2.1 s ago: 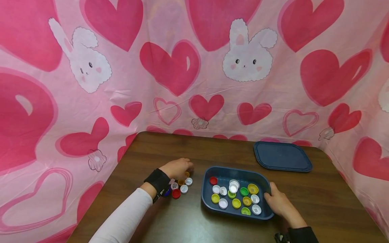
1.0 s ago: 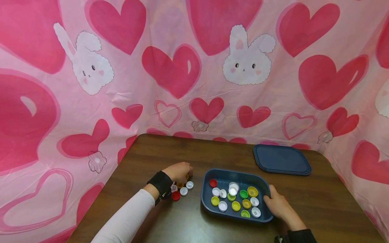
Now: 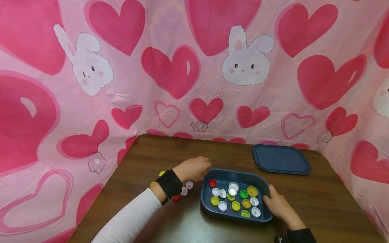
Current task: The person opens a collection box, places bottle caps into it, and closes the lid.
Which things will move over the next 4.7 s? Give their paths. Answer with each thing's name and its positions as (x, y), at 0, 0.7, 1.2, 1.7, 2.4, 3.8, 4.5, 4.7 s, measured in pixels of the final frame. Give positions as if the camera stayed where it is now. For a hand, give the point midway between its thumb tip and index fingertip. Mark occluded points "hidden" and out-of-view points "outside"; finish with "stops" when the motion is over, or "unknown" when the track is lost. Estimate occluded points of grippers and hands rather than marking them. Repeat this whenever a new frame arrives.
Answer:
white bottle cap: (190, 185) (190, 185) (190, 185) (190, 185) (190, 185) hidden (210, 175) (213, 177)
left hand: (205, 176) (218, 194) (216, 197) (216, 196) (194, 174) (192, 188) (208, 178) (217, 183)

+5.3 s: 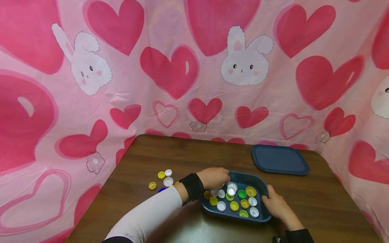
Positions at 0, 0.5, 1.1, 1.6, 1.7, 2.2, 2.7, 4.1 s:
bright yellow bottle cap: (161, 175) (161, 175) (161, 175) (161, 175) (161, 175) (161, 175) (161, 174) (193, 170)
left hand: (223, 189) (223, 190) (207, 170) (181, 166) (177, 166) (164, 172) (161, 177) (192, 174)

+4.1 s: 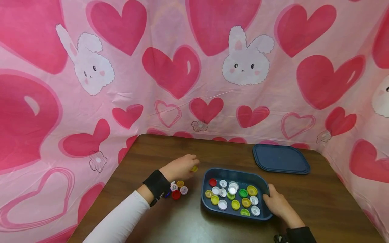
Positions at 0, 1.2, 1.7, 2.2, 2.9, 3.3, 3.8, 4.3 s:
bright yellow bottle cap: (194, 169) (228, 201) (229, 203) (230, 205) (231, 208) stops
left hand: (194, 173) (230, 207) (230, 209) (231, 210) (233, 212) (225, 193) (183, 163) (174, 171)

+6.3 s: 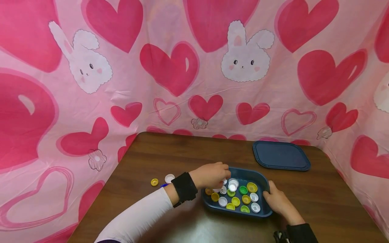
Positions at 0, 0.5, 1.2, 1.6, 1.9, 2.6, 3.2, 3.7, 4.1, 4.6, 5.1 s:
large translucent white bottle cap: (170, 178) (170, 178) (170, 178) (170, 178) (170, 178) (170, 178) (169, 178) (169, 175) (176, 171) (203, 176) (220, 191)
left hand: (224, 185) (244, 203) (236, 188) (185, 169) (168, 176) (170, 183) (169, 182) (169, 179) (176, 176) (203, 182) (220, 198)

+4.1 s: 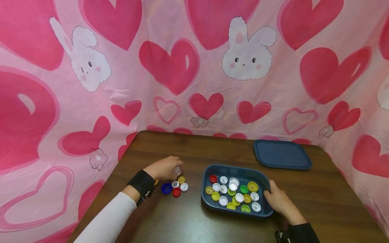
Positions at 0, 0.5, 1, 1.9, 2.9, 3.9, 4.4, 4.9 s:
large translucent white bottle cap: (177, 171) (204, 175) (221, 190) (229, 198) stops
golden yellow bottle cap: (156, 182) (156, 182) (156, 182) (156, 182) (156, 182) (155, 181) (156, 179) (176, 172)
left hand: (177, 175) (204, 181) (221, 198) (232, 204) (180, 172) (156, 184) (155, 184) (176, 176)

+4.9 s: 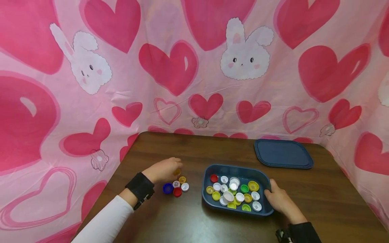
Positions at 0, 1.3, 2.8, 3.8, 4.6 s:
golden yellow bottle cap: (177, 171) hidden (216, 194) stops
blue bottle cap: (168, 188) (168, 188) (168, 188) (168, 187) (186, 173)
left hand: (177, 176) (219, 195) (183, 174) (168, 190) (185, 176)

